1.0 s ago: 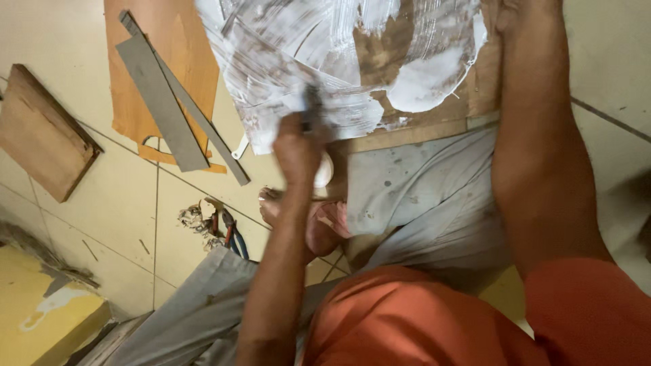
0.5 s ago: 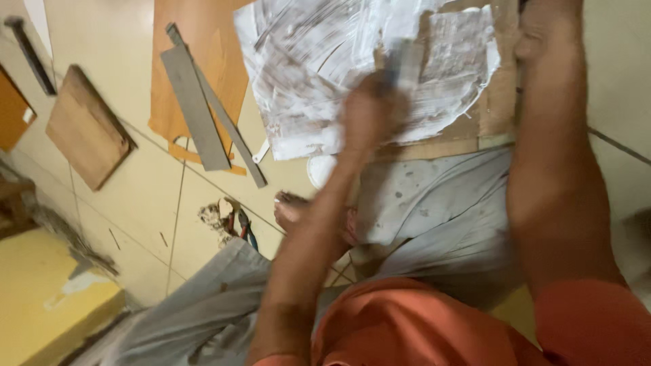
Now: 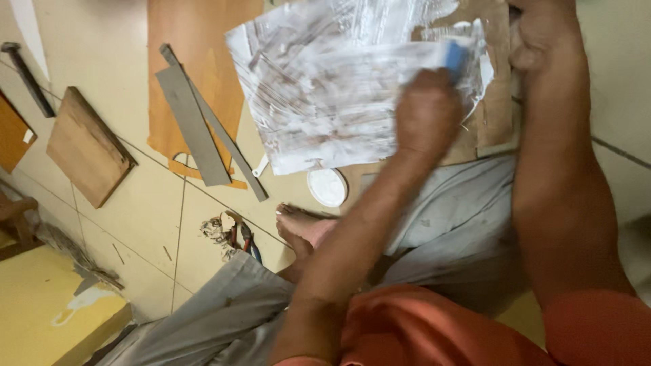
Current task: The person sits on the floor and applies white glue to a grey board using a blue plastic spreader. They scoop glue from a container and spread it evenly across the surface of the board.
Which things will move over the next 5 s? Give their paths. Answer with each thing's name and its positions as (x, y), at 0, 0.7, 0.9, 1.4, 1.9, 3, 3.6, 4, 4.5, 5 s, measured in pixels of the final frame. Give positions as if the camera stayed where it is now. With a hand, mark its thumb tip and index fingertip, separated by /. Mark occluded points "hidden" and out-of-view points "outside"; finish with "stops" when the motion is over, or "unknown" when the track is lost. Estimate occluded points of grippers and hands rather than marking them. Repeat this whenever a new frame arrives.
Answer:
blue plastic glue spreader: (456, 58) (228, 71) (230, 56) outside outside outside outside outside outside outside
left hand: (444, 86)/(442, 85) (234, 83)/(231, 85) (241, 68)/(235, 73) (459, 27)/(455, 18) outside/(369, 3) outside (363, 1)/outside (273, 15)/(276, 5) outside outside

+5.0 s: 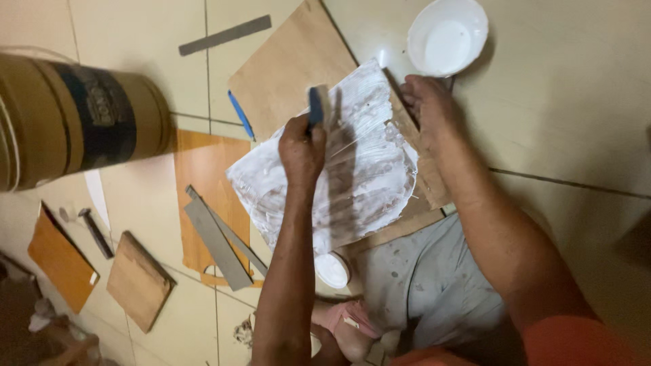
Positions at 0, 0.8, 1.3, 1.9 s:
left hand: (320, 123)/(317, 114) (374, 168)/(380, 161) (378, 154)/(384, 151) (371, 138)/(378, 133)
right hand: (414, 68)/(404, 69) (419, 66)/(407, 67) (415, 77)/(407, 68) (427, 81)/(418, 72)

